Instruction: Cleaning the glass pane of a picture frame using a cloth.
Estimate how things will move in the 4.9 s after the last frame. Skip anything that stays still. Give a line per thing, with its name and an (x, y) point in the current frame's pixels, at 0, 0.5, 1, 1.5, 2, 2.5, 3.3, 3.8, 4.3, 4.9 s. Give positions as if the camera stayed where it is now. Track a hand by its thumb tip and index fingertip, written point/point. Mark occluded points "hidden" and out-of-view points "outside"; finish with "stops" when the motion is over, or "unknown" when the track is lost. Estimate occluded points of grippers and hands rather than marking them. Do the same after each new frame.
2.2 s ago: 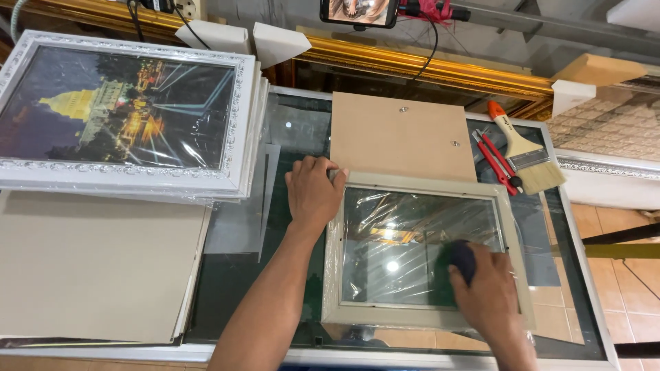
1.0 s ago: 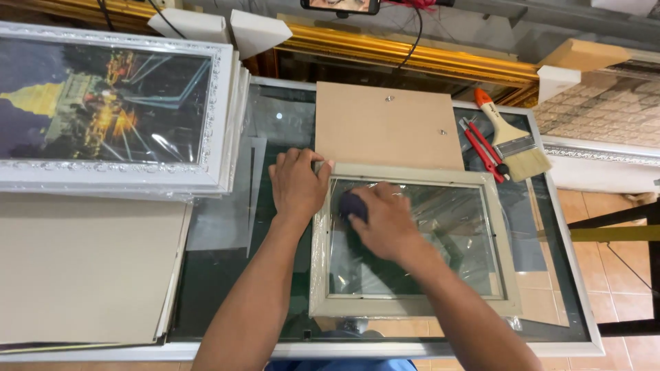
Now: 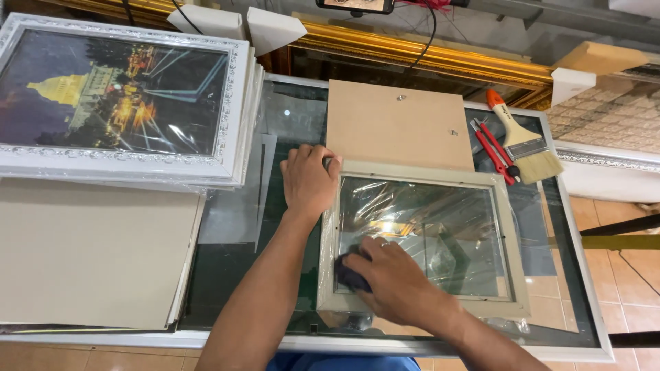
dark navy cloth: (351, 272) (456, 199) (440, 211) (432, 218) (426, 225) (416, 225) (398, 252) (361, 191) (462, 203) (367, 252)
left hand: (337, 161)/(331, 160) (409, 209)/(397, 213) (442, 246)/(429, 203) (405, 205)/(409, 191) (429, 240)/(420, 193) (426, 239)/(422, 194) (419, 263)/(412, 222) (370, 172)/(360, 168) (479, 182)/(463, 180) (371, 259)/(368, 221)
right hand: (361, 291)/(347, 266) (447, 198)/(482, 173) (481, 229)/(462, 180) (429, 223)/(449, 191) (418, 244)/(433, 215) (419, 239)/(416, 214) (412, 240)/(395, 230) (502, 209)/(509, 201) (496, 211)/(499, 197) (500, 213)/(501, 200)

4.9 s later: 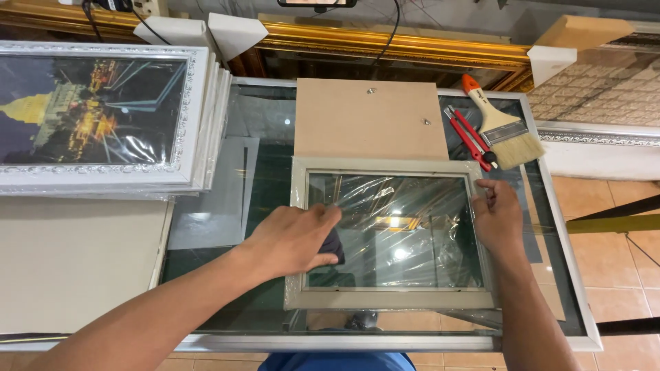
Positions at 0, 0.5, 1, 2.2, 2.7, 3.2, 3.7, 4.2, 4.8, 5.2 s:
dark navy cloth: (330, 245) (439, 198) (333, 197) (419, 268) (379, 261) (402, 241) (418, 219) (350, 205) (457, 201) (445, 174)
left hand: (334, 252)/(331, 214) (445, 202)/(444, 190) (327, 191)/(319, 182) (410, 267)/(428, 263) (370, 262)/(387, 258) (397, 241)/(399, 230) (423, 217)/(417, 207) (338, 201)/(333, 190) (463, 193)/(446, 187) (456, 164)/(426, 163)
right hand: (476, 198)/(478, 185) (476, 197)/(479, 184) (476, 198)/(477, 184) (481, 197)/(474, 183) (479, 194)/(476, 183) (473, 197)/(475, 183) (479, 191)/(473, 180) (474, 197)/(474, 184) (482, 189)/(470, 183) (447, 198)/(462, 162)

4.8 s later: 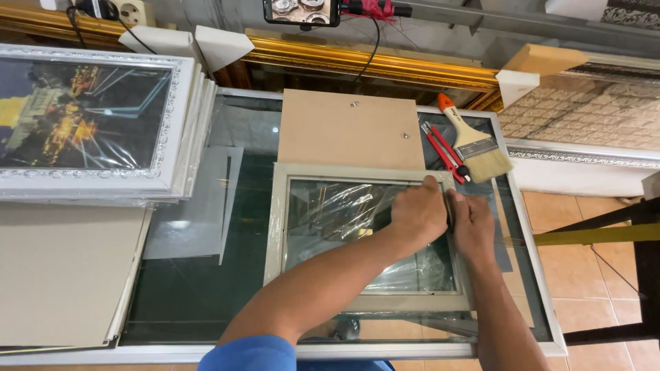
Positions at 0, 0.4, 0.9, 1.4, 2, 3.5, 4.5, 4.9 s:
dark navy cloth: (437, 209) (424, 182) (433, 196) (306, 205) (309, 201) (310, 199) (337, 245) (414, 221)
left hand: (442, 201)/(427, 196) (434, 173)/(407, 173) (290, 154)/(290, 150) (288, 164)/(280, 167) (289, 165)/(280, 169) (291, 168)/(282, 168) stops
right hand: (460, 197)/(449, 193) (427, 205)/(440, 171) (427, 212)/(438, 185) (304, 215)/(313, 192) (303, 210)/(312, 186) (314, 207)/(313, 189) (336, 258)/(341, 238) (411, 228)/(420, 213)

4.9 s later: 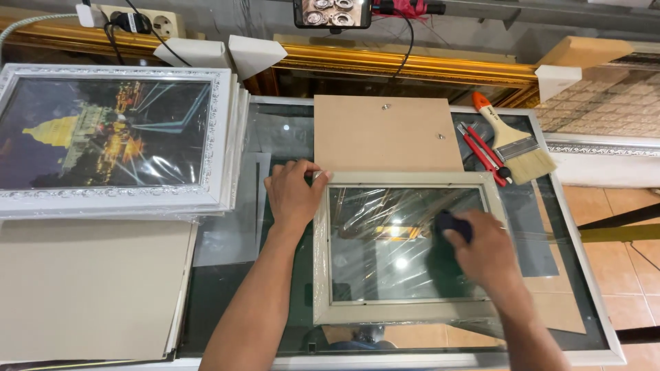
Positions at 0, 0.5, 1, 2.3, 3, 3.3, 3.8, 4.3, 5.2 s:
dark navy cloth: (453, 228) (343, 203) (386, 198) (486, 202) (384, 267) (383, 272) (402, 255) (471, 227) (461, 199)
right hand: (450, 235)/(458, 219) (339, 214)/(350, 193) (383, 204)/(394, 191) (479, 200)/(479, 190) (405, 279)/(387, 275) (391, 284)/(382, 269) (408, 266)/(395, 253) (471, 236)/(472, 222) (455, 206)/(467, 194)

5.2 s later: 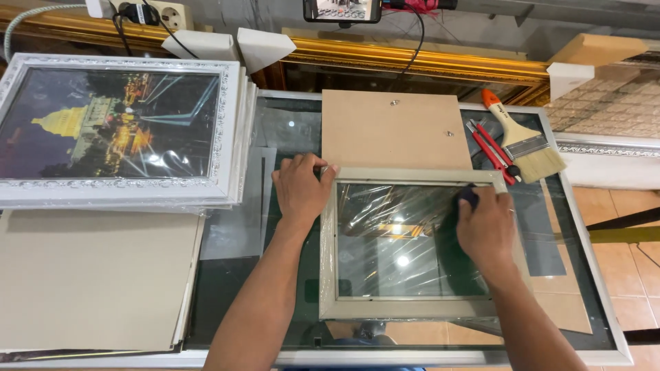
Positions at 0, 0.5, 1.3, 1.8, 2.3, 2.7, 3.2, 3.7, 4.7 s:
dark navy cloth: (469, 200) (413, 198) (341, 191) (351, 265) (441, 202) (494, 248) (437, 246) (491, 271) (466, 241)
right hand: (463, 207)/(475, 195) (412, 207)/(418, 190) (341, 200)/(338, 184) (360, 273)/(347, 263) (436, 203)/(434, 193) (496, 257)/(488, 247) (442, 256)/(433, 241) (494, 283)/(481, 274) (459, 248)/(461, 230)

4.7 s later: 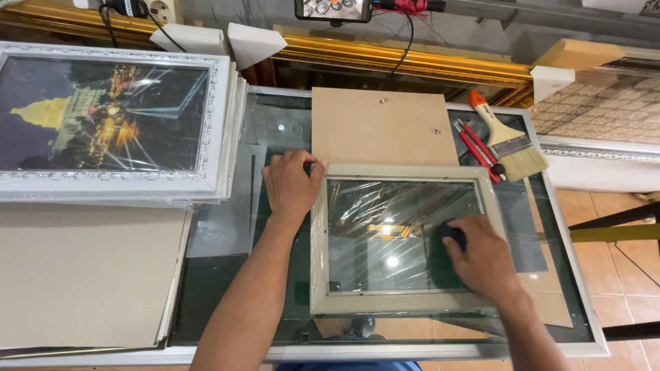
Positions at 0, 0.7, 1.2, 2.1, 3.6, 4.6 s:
dark navy cloth: (454, 237) (470, 207) (470, 208) (465, 207) (380, 191) (342, 218)
right hand: (446, 243)/(449, 227) (460, 208)/(476, 199) (461, 208)/(473, 199) (458, 208)/(470, 199) (383, 195)/(379, 188) (341, 230)/(341, 211)

